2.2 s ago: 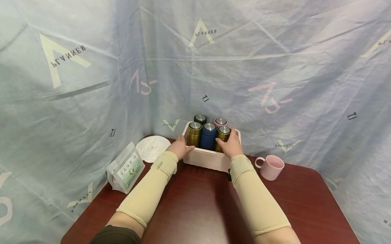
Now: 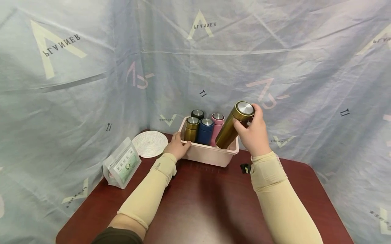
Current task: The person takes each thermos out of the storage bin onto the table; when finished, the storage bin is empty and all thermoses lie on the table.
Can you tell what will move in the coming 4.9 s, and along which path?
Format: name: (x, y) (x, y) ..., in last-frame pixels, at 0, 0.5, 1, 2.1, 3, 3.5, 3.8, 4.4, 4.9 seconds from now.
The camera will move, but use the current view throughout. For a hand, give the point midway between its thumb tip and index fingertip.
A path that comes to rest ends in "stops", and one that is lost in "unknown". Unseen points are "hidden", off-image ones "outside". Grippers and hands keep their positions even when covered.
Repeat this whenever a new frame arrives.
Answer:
gold thermos: (234, 125) (244, 134) (255, 149) (259, 172) (250, 162) stops
right hand: (245, 112) (255, 118) (263, 134) (271, 158) (270, 149) (231, 123) (215, 122) (208, 121) (208, 122)

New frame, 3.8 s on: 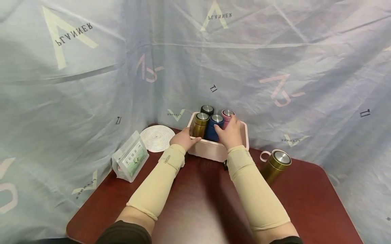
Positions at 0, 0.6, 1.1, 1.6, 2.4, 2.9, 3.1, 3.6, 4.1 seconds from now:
blue thermos: (214, 128) (212, 128) (212, 128) (213, 127) (220, 122) (229, 119) (235, 120) (251, 125) (258, 134)
right hand: (226, 119) (218, 118) (218, 118) (218, 117) (227, 105) (238, 103) (246, 103) (265, 107) (273, 114)

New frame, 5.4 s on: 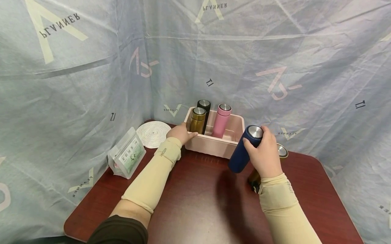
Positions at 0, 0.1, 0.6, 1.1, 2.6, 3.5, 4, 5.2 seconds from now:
blue thermos: (244, 150) (243, 151) (240, 157) (239, 159) (201, 166) stops
pink thermos: (221, 121) (221, 121) (221, 121) (221, 121) (221, 121) (221, 121) (210, 123) (212, 123)
right hand: (256, 132) (255, 133) (252, 139) (252, 141) (236, 102) (226, 104) (226, 108) (227, 109)

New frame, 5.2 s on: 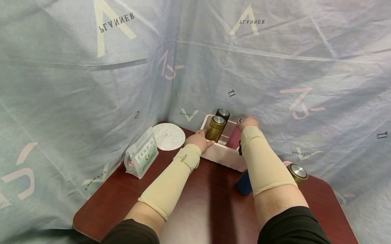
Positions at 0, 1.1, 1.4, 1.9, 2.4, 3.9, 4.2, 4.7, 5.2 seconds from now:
pink thermos: (236, 135) (240, 125) (244, 122) (249, 122) (254, 130) (315, 182) (316, 188) (323, 200) (324, 197)
right hand: (246, 122) (251, 110) (254, 107) (260, 105) (263, 108) (322, 156) (329, 165) (337, 178) (338, 181)

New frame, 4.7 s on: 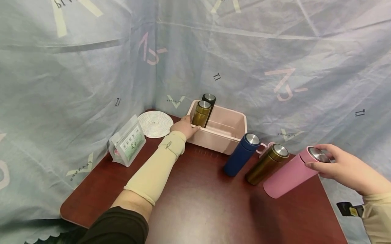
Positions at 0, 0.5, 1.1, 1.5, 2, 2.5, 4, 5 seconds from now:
pink thermos: (295, 174) (298, 171) (291, 171) (287, 170) (285, 169) (295, 166) stops
right hand: (313, 154) (316, 157) (307, 158) (302, 157) (301, 157) (306, 126) (220, 100) (203, 108)

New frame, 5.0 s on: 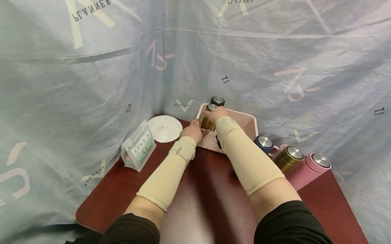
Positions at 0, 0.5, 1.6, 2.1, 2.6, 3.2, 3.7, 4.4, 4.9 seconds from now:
gold thermos: (208, 118) (208, 118) (217, 111) (223, 107) (230, 107) (236, 119) (245, 130) (270, 153) (289, 166)
right hand: (212, 111) (214, 110) (225, 101) (233, 94) (241, 94) (250, 106) (262, 117) (291, 141) (311, 156)

